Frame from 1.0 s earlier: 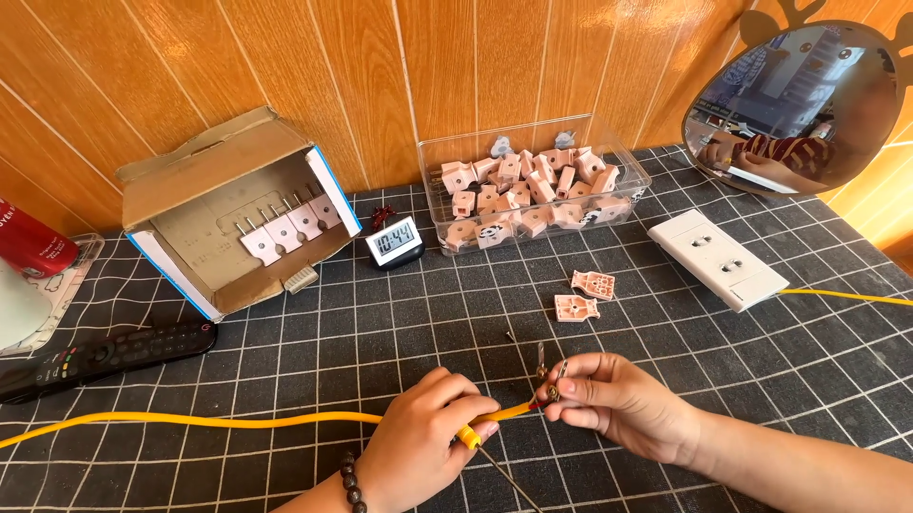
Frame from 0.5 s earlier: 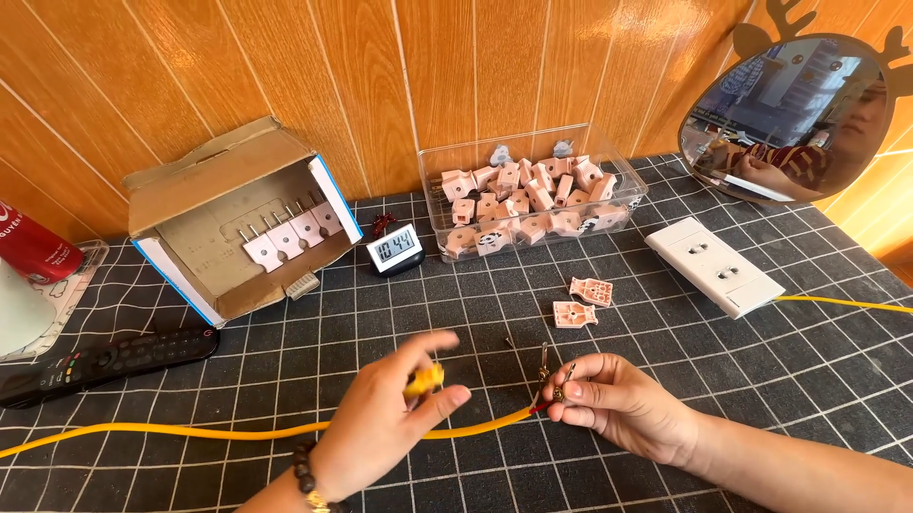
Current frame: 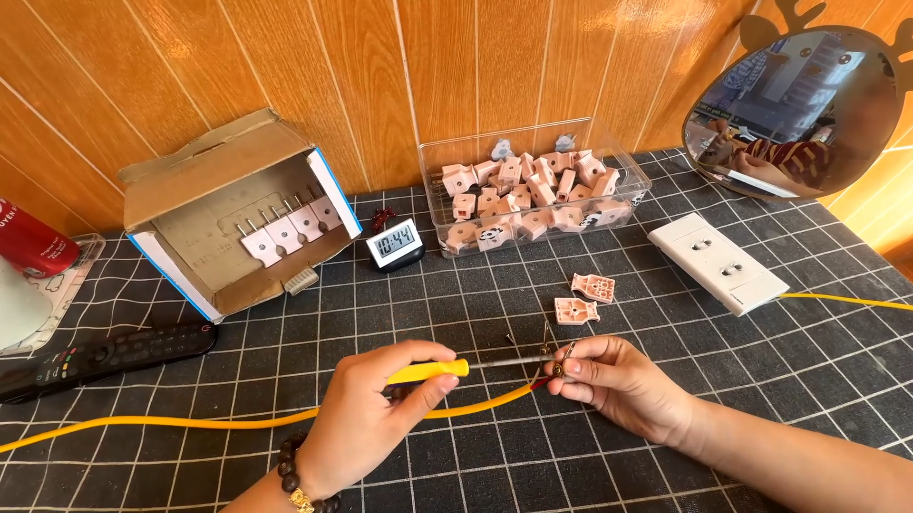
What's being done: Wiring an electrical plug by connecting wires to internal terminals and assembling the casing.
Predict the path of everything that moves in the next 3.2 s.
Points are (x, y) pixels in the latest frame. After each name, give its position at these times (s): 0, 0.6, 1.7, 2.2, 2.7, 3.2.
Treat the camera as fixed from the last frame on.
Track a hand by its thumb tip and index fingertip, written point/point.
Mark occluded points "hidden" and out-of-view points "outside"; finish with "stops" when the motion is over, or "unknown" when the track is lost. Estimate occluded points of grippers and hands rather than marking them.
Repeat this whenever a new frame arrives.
yellow-handled screwdriver: (456, 368) (457, 385) (463, 388) (471, 389) (434, 348) (423, 351)
left hand: (453, 382)/(457, 358) (448, 381)/(451, 385) (457, 402)/(463, 355) (466, 407)/(473, 378) (436, 365)/(438, 343) (494, 429)/(492, 419)
right hand: (569, 368)/(561, 363) (565, 377)/(560, 370) (563, 374)/(554, 366) (562, 374)/(554, 366) (559, 370)/(555, 363) (556, 414)/(539, 402)

